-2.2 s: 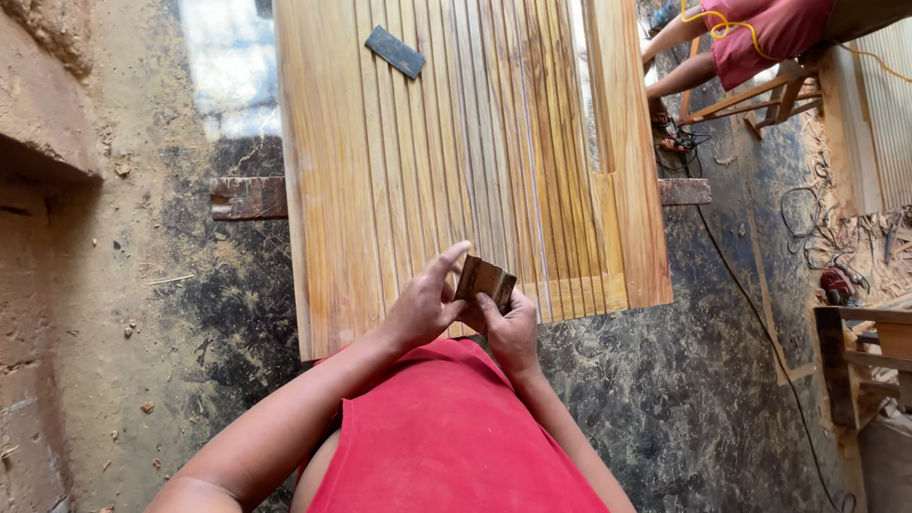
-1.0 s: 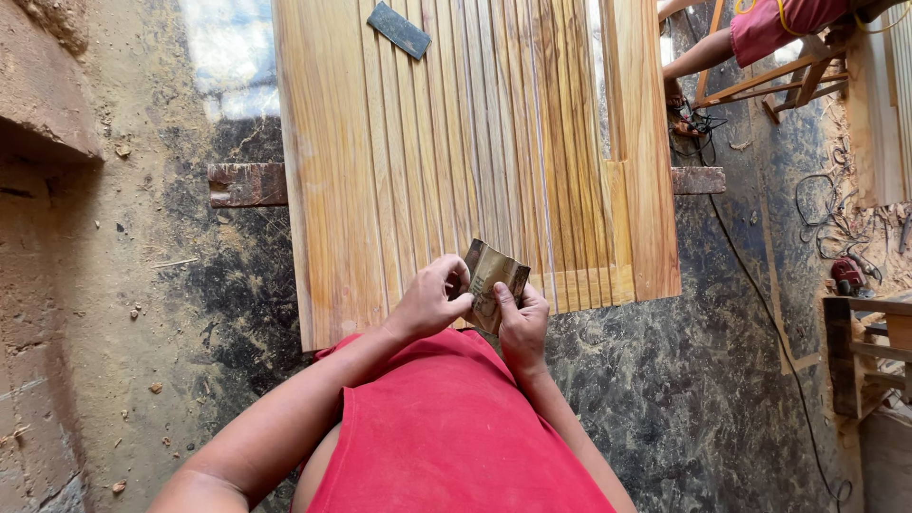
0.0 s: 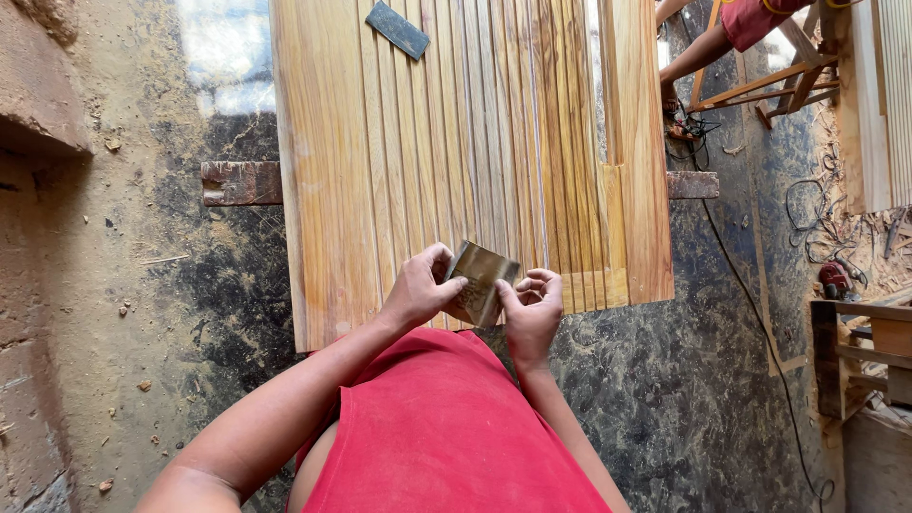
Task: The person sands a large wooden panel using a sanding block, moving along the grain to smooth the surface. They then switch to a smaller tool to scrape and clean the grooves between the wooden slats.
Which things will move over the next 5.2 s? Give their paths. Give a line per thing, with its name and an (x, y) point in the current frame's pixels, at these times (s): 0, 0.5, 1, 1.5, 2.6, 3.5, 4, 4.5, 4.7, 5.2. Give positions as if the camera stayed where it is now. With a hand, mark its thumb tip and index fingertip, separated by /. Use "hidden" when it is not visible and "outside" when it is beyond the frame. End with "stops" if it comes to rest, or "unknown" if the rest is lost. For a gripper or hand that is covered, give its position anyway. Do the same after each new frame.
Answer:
folded dark brown sandpaper: (480, 282) (472, 282) (475, 276) (454, 268) (474, 271) (473, 287) (475, 307) (501, 359) (522, 390) (546, 449)
left hand: (461, 279)/(453, 274) (461, 278)/(452, 271) (466, 283)/(462, 283) (447, 270)/(457, 263) (453, 263)/(455, 266) (451, 287)/(457, 275) (465, 305)/(459, 304) (484, 357)/(480, 362) (504, 395)/(503, 401) (536, 462)/(528, 465)
right hand: (499, 282)/(521, 275) (494, 282)/(501, 271) (480, 285)/(486, 279) (485, 276)/(482, 264) (487, 288)/(481, 277) (485, 301)/(486, 279) (482, 313)/(478, 307) (502, 356)/(503, 356) (526, 393)/(525, 392) (554, 459)/(547, 454)

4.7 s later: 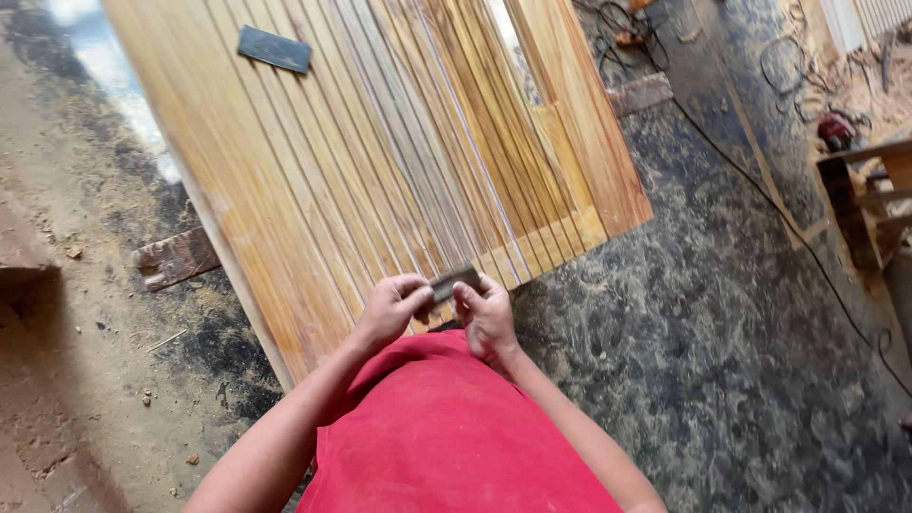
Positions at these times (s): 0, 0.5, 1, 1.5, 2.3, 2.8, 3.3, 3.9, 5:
folded dark brown sandpaper: (453, 284) (512, 337) (523, 393) (558, 359) (530, 278) (526, 252) (522, 225) (556, 269) (568, 278)
left hand: (433, 294)/(438, 301) (508, 353)/(503, 361) (516, 376)/(516, 394) (495, 362)/(490, 359) (445, 256)/(421, 230) (447, 253)/(423, 226) (454, 248)/(428, 221) (463, 236)/(441, 208) (467, 234)/(444, 207)
right hand: (459, 286)/(459, 285) (520, 342)/(514, 341) (530, 394)/(528, 396) (564, 367)/(567, 366) (534, 289)/(536, 288) (532, 263)/(532, 261) (529, 240)/(527, 236) (561, 273)/(561, 266) (568, 276)/(569, 270)

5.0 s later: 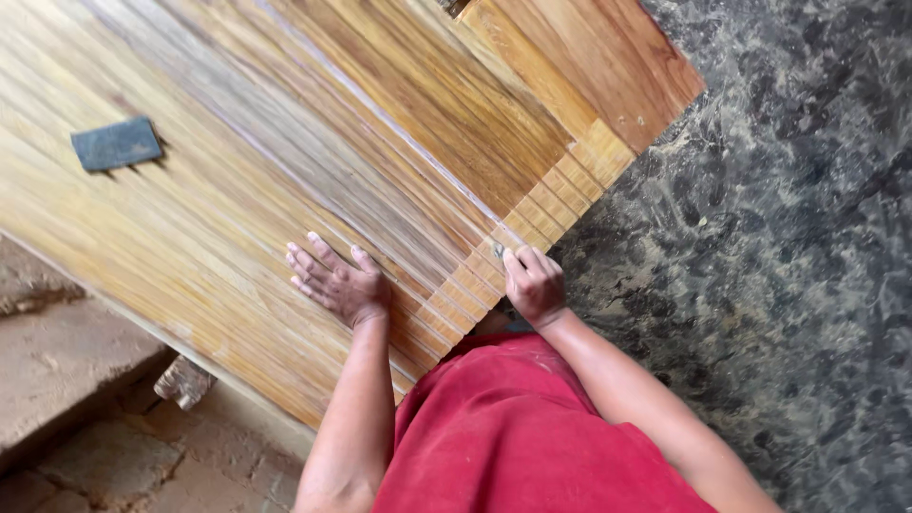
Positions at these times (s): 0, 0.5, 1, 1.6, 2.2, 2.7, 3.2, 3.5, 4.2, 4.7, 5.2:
folded dark brown sandpaper: (500, 252) (503, 247) (479, 233) (465, 216) (443, 194) (500, 262) (533, 292) (503, 250) (596, 333) (514, 271) (434, 218)
left hand: (357, 247)/(307, 234) (357, 245)/(305, 231) (358, 249)/(306, 235) (363, 247)/(313, 230) (361, 245)/(311, 228) (366, 251)/(316, 233) (375, 259)/(326, 243) (376, 259)/(328, 244) (383, 262)/(334, 246) (377, 262)/(330, 246) (357, 260)/(303, 243)
right hand: (501, 249)/(497, 241) (504, 251)/(502, 243) (487, 238)/(480, 231) (469, 221)/(464, 215) (446, 198)/(444, 197) (504, 257)/(500, 251) (531, 283)/(530, 277) (512, 252)/(512, 255) (598, 335)/(600, 331) (514, 271)/(512, 268) (434, 218)/(433, 214)

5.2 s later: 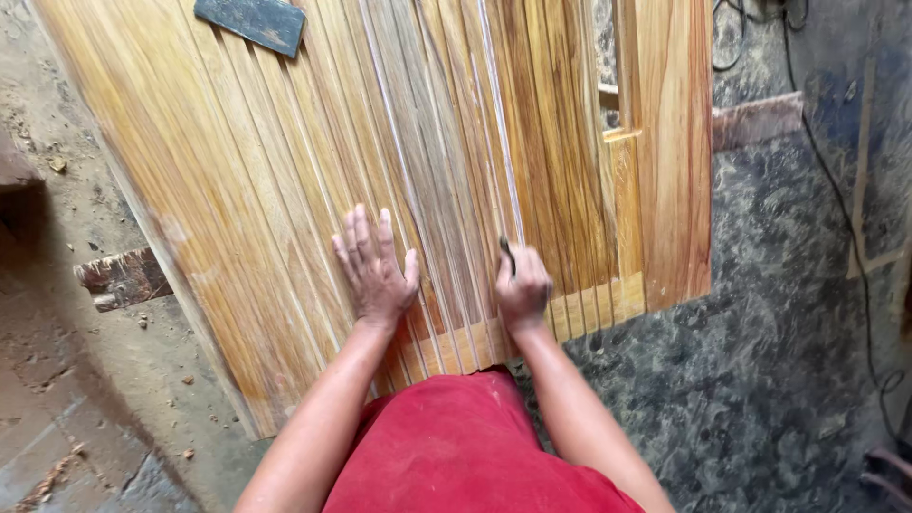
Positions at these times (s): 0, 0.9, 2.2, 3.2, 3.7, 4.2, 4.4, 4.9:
folded dark brown sandpaper: (507, 254) (478, 43) (485, 56) (480, 42) (488, 133) (482, 140) (487, 142) (519, 220)
left hand: (414, 250)/(378, 210) (425, 113)/(386, 67) (426, 98)/(387, 51) (431, 105)/(392, 55) (431, 104)/(391, 57) (433, 109)/(395, 61) (436, 107)/(397, 58) (452, 110)/(415, 61)
right hand: (508, 253)/(509, 250) (484, 55)/(482, 58) (487, 43)/(483, 49) (487, 16)/(485, 16) (489, 132)/(489, 129) (486, 133)/(485, 125) (489, 138)/(488, 134) (523, 218)/(522, 210)

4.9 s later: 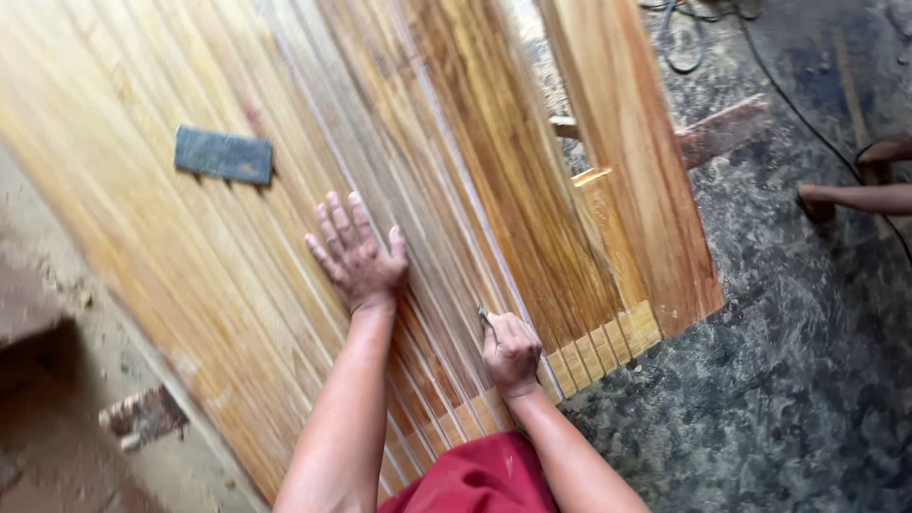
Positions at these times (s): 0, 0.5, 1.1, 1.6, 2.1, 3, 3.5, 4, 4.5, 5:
folded dark brown sandpaper: (486, 319) (517, 356) (538, 383) (545, 394) (533, 356) (510, 289) (494, 248) (491, 212) (484, 209) (505, 225)
left hand: (396, 231)/(348, 198) (402, 233)/(353, 201) (412, 236)/(365, 204) (440, 244)/(402, 212) (450, 248)/(408, 219) (436, 223)/(388, 187) (434, 225)/(386, 187) (440, 227)/(395, 181) (406, 232)/(385, 165) (386, 69)/(400, 14)
right hand: (489, 315)/(486, 310) (519, 351)/(517, 345) (535, 376)/(533, 369) (546, 390)/(549, 396) (545, 403)/(543, 403) (533, 308)/(523, 318) (509, 261)/(504, 260) (480, 223)/(501, 213) (485, 218)/(498, 219) (512, 216)/(525, 221)

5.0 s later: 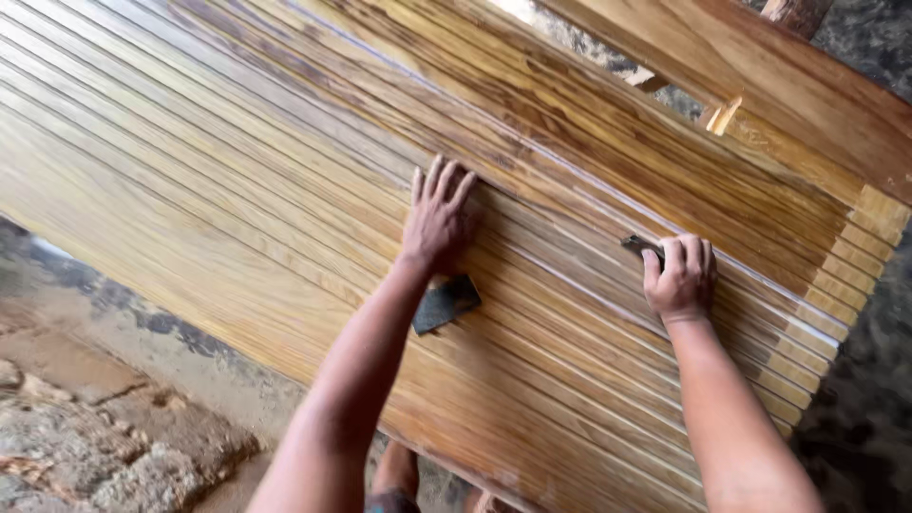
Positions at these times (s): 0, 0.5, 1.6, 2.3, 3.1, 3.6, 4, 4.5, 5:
folded dark brown sandpaper: (641, 248) (634, 227) hidden (641, 251) (642, 257) (606, 238) (579, 234) (584, 227) (538, 200)
left hand: (482, 199)/(470, 157) (483, 189)/(470, 152) (485, 186)/(481, 155) (473, 185)/(472, 165) (475, 183)/(474, 150) (471, 184)/(470, 150) (468, 186)/(467, 150) (466, 183)/(464, 147) (452, 185)/(440, 137)
right hand: (642, 237)/(658, 235) (648, 235)/(658, 233) (625, 241)/(626, 245) (664, 263)/(659, 261) (644, 245)/(640, 245) (609, 237)/(604, 238) (589, 231)/(585, 236) (588, 224)/(584, 226) (549, 206)/(543, 206)

